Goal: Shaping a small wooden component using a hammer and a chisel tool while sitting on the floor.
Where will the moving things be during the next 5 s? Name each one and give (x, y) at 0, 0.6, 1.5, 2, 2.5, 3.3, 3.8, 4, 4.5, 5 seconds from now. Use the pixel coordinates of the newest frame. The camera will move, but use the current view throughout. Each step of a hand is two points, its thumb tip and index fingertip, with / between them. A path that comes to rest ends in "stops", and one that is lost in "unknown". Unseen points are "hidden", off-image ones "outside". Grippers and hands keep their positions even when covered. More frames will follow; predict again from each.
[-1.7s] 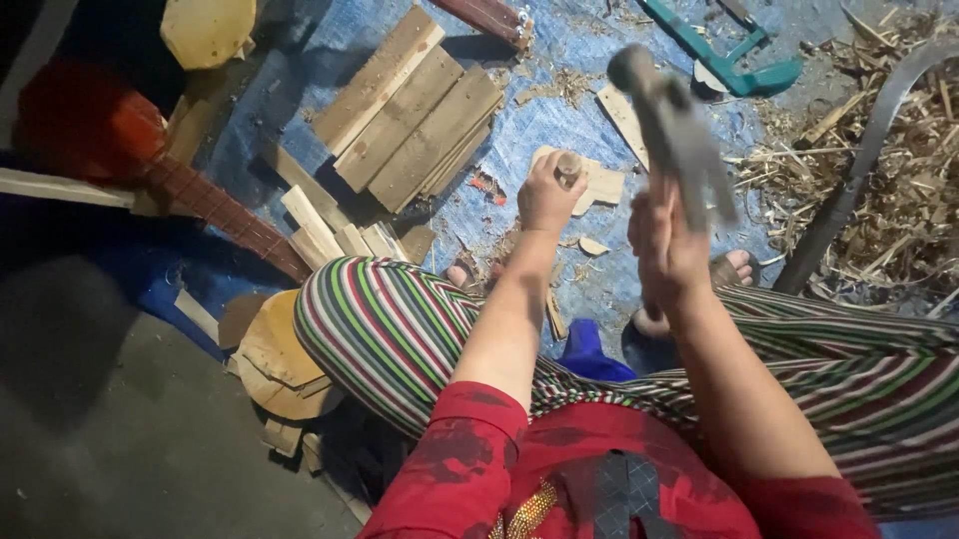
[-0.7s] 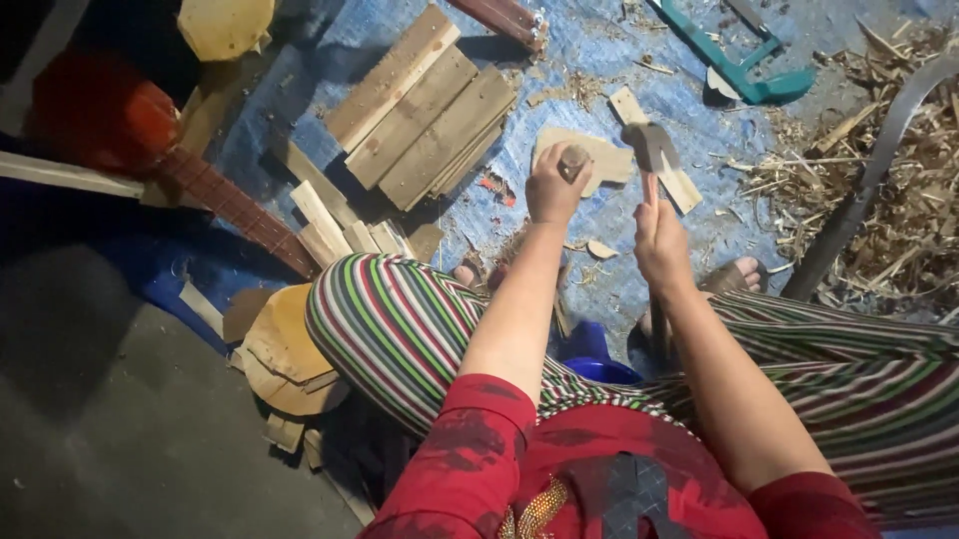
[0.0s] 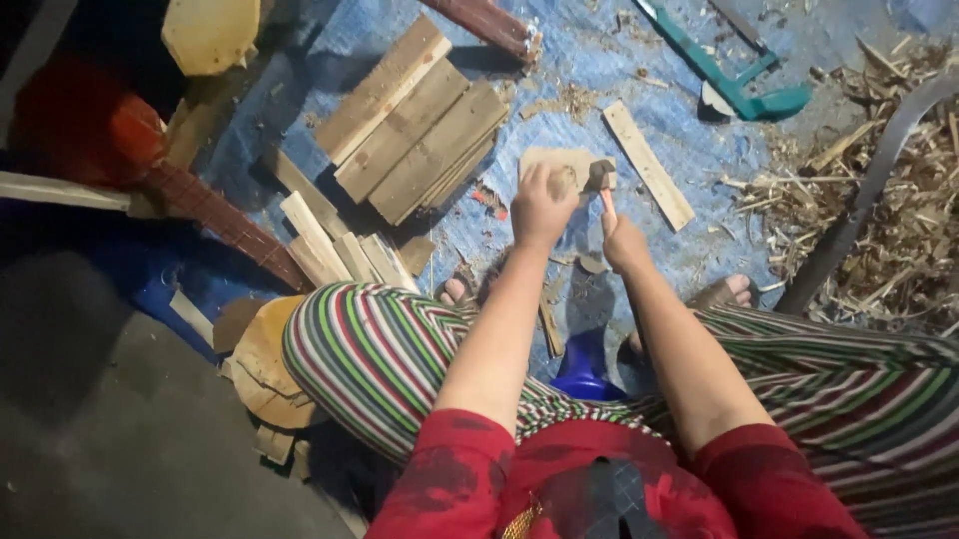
wooden-handled chisel: (560, 183) (571, 216) (556, 179) (564, 169) (562, 161) (560, 213) (570, 232) (573, 228) (531, 179) (543, 172)
small guitar-shaped wooden piece: (566, 165) (566, 165) (577, 193) (553, 192) stops
left hand: (567, 188)/(558, 166) (570, 265)/(579, 232) (563, 195)/(554, 184) (587, 177)/(570, 159) (578, 172)/(567, 156) (570, 226)/(567, 196) (579, 237)/(577, 242) (573, 230)/(571, 216) (551, 188)/(534, 179) (564, 181)/(543, 172)
right hand: (610, 208)/(612, 219) (609, 206)/(611, 218) (607, 201)/(597, 207) (602, 229)/(597, 236) (604, 222)/(600, 234) (603, 208)/(605, 217) (599, 205)/(602, 217) (599, 205)/(601, 218) (613, 204)/(602, 221) (618, 208)/(604, 224)

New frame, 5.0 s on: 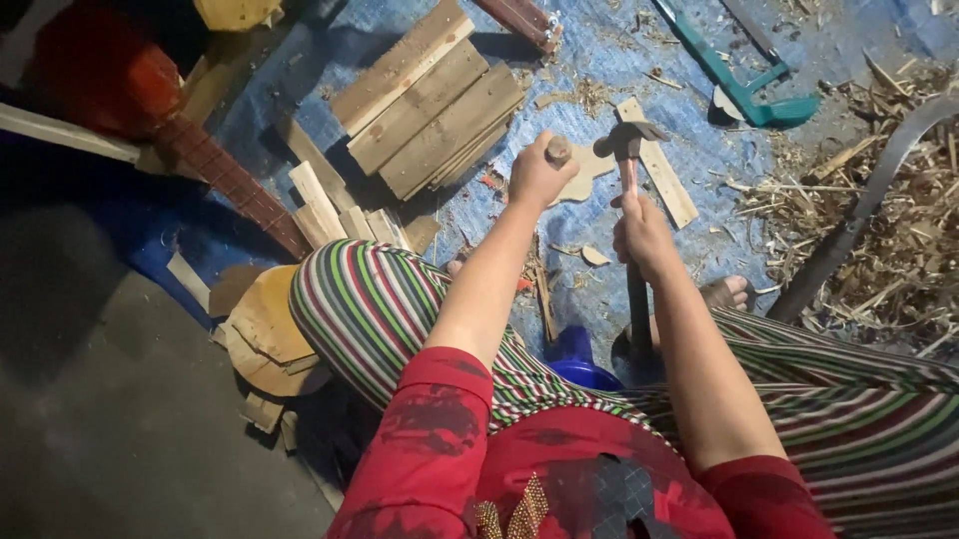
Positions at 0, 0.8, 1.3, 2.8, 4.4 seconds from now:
claw hammer: (629, 192) (639, 179) (642, 158) (625, 186) (620, 180)
wooden-handled chisel: (557, 153) (563, 152) (564, 145) (575, 154) (574, 143)
left hand: (578, 163)/(558, 153) (583, 164)/(564, 152) (580, 161)/(566, 150) (587, 165)/(579, 141) (585, 155)/(573, 139)
right hand: (631, 191)/(614, 208) (642, 183)/(619, 195) (644, 185)/(620, 184) (619, 203)/(609, 214) (620, 210)/(611, 214)

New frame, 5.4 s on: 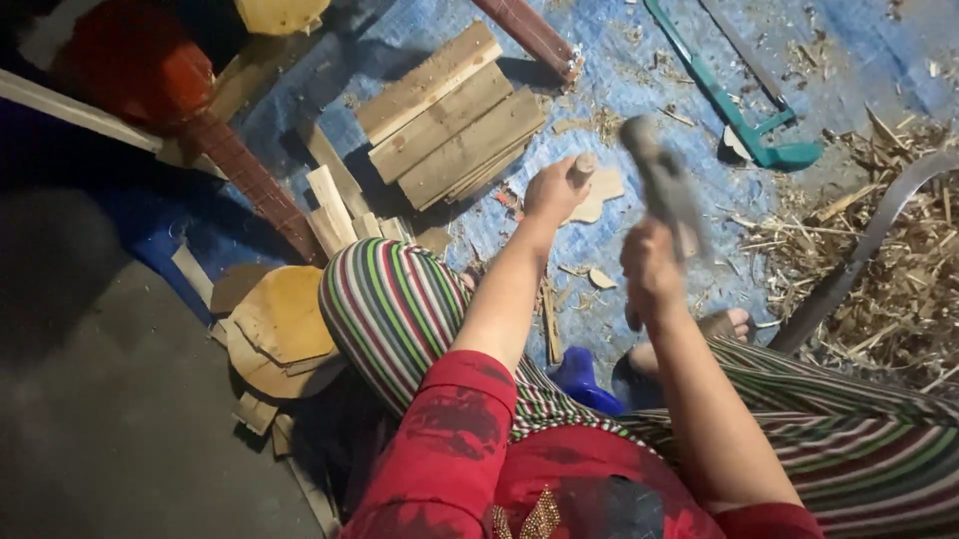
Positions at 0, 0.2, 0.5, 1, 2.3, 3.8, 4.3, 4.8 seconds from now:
claw hammer: (664, 207) (631, 199) (684, 197) (698, 197) (616, 204) (622, 252) (629, 251) (630, 250)
wooden-handled chisel: (580, 169) (577, 165) (574, 165) (534, 164) (570, 170) (522, 178) (531, 168) (535, 164)
left hand: (587, 185)/(579, 168) (586, 185)/(576, 165) (583, 181)/(571, 160) (542, 169)/(524, 162) (583, 183)/(573, 168) (528, 179)/(518, 176) (542, 176)/(534, 154) (543, 170)/(546, 147)
right hand: (643, 241)/(619, 243) (624, 229)/(612, 238) (688, 233)/(639, 253) (696, 234)/(646, 251) (614, 209)/(610, 208) (611, 252)/(611, 267) stops

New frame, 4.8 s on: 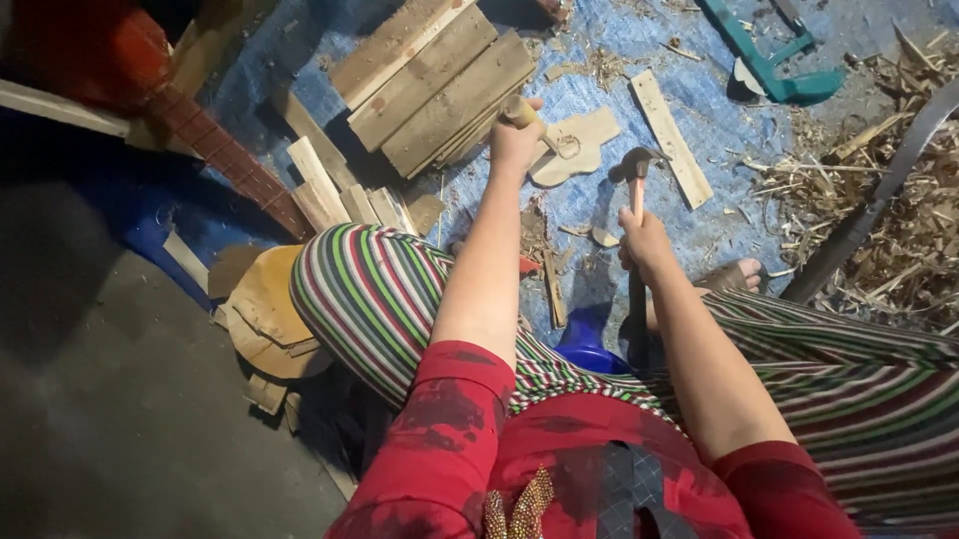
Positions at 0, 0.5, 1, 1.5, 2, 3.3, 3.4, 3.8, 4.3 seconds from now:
claw hammer: (637, 210) (630, 208) (631, 210) (625, 154) (649, 156) (668, 171) stops
wooden-handled chisel: (529, 123) (533, 128) (537, 123) (543, 124) (551, 122) (519, 143) (528, 138) (535, 128) (547, 123)
left hand: (539, 128)/(540, 103) (540, 141)/(547, 109) (545, 135)/(557, 101) (559, 139)/(565, 112) (569, 141)/(555, 109) (534, 143)/(521, 136) (547, 142)/(536, 125) (558, 140)/(551, 116) (566, 142)/(559, 111)
right hand: (624, 209)/(621, 223) (618, 209)/(616, 224) (616, 212)/(617, 223) (618, 189)/(599, 183) (614, 198)/(611, 177) (667, 176)/(644, 194) (670, 177)/(648, 193) (661, 177)/(641, 194) (661, 181)/(643, 196)

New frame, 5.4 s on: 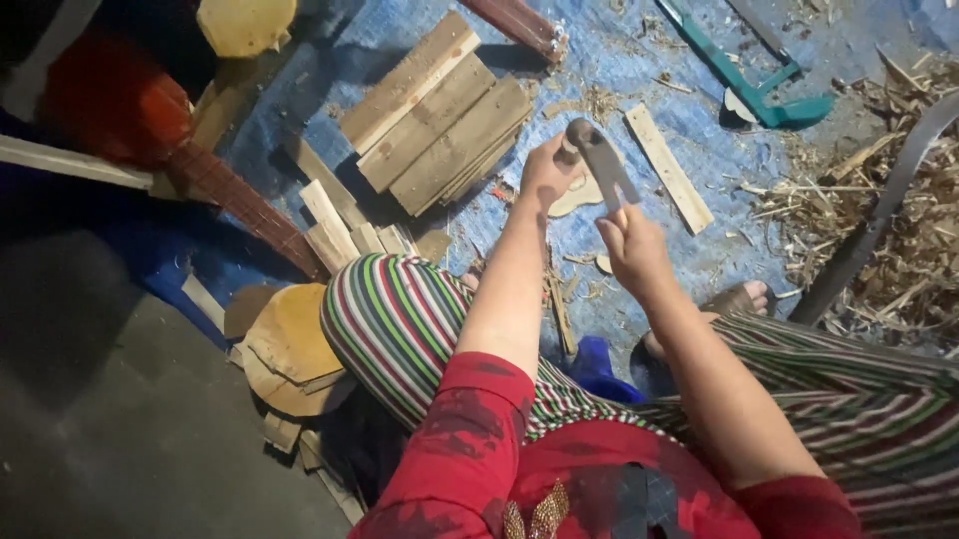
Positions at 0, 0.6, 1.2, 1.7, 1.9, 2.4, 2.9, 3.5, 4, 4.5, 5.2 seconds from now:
claw hammer: (613, 198) (632, 228) (625, 235) (629, 231) (625, 231) (625, 224) (624, 222) (621, 227) (651, 185) (642, 221) (697, 191)
wooden-handled chisel: (566, 154) (555, 147) (540, 154) (522, 185) (521, 182) (538, 168) (565, 146) (584, 151) (579, 166) (585, 172) (548, 152)
small guitar-shaped wooden piece: (578, 186) (586, 171) (598, 178) (591, 182) stops
left hand: (583, 164)/(576, 137) (568, 159)/(560, 140) (547, 156)/(535, 149) (515, 170)/(500, 180) (521, 169)/(503, 182) (550, 158)/(530, 166) (586, 158)/(586, 132) (591, 167)/(602, 143) (596, 177)/(602, 155) (593, 196)/(593, 159) (568, 150)/(548, 151)
right hand: (599, 216)/(610, 215) (629, 222)/(617, 246) (623, 227)/(615, 250) (625, 223)/(613, 249) (622, 223)/(610, 249) (623, 218)/(611, 244) (623, 218)/(612, 242) (618, 219)/(607, 243) (654, 196)/(630, 211) (631, 238)/(622, 238) (702, 206)/(656, 221)

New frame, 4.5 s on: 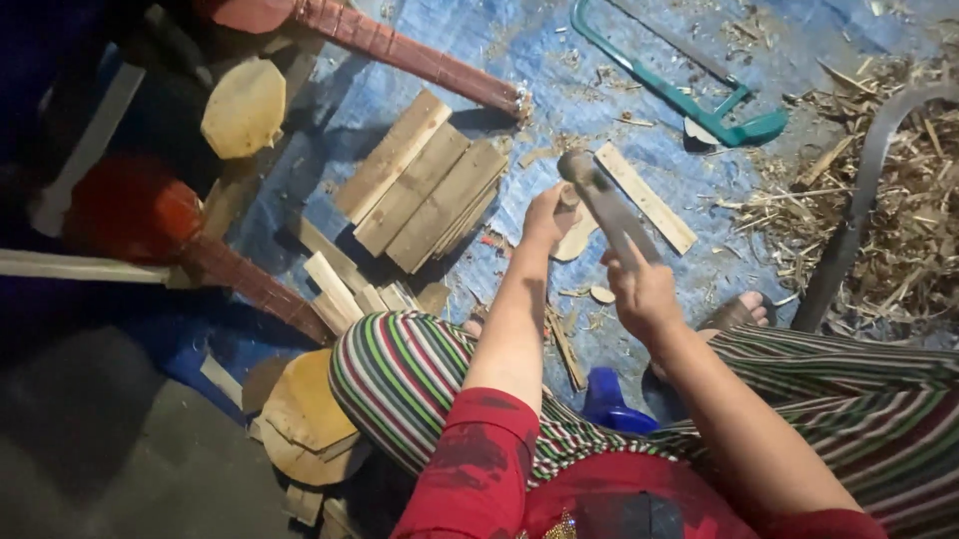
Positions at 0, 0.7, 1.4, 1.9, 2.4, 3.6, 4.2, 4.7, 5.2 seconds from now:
claw hammer: (620, 240) (664, 207) (661, 205) (616, 231) (618, 224) (618, 247) (644, 237) (641, 230) (639, 230)
wooden-handled chisel: (566, 201) (530, 187) (565, 186) (572, 194) (574, 188) (545, 218) (527, 183) (535, 180) (537, 184)
small guitar-shaped wooden piece: (575, 228) (575, 228) (575, 228) (575, 228) (575, 228) (558, 221) stops
left hand: (577, 222)/(573, 188) (548, 183)/(530, 185) (581, 203)/(570, 173) (583, 205)/(580, 188) (577, 203)/(578, 184) (560, 233)/(541, 234) (544, 200)/(537, 192) (548, 195)/(542, 182) (552, 197)/(538, 171)
right hand: (611, 257)/(604, 258) (670, 219)/(632, 239) (667, 216)/(631, 233) (616, 238)/(612, 250) (617, 240)/(607, 251) (613, 243)/(611, 255) (634, 235)/(629, 251) stops

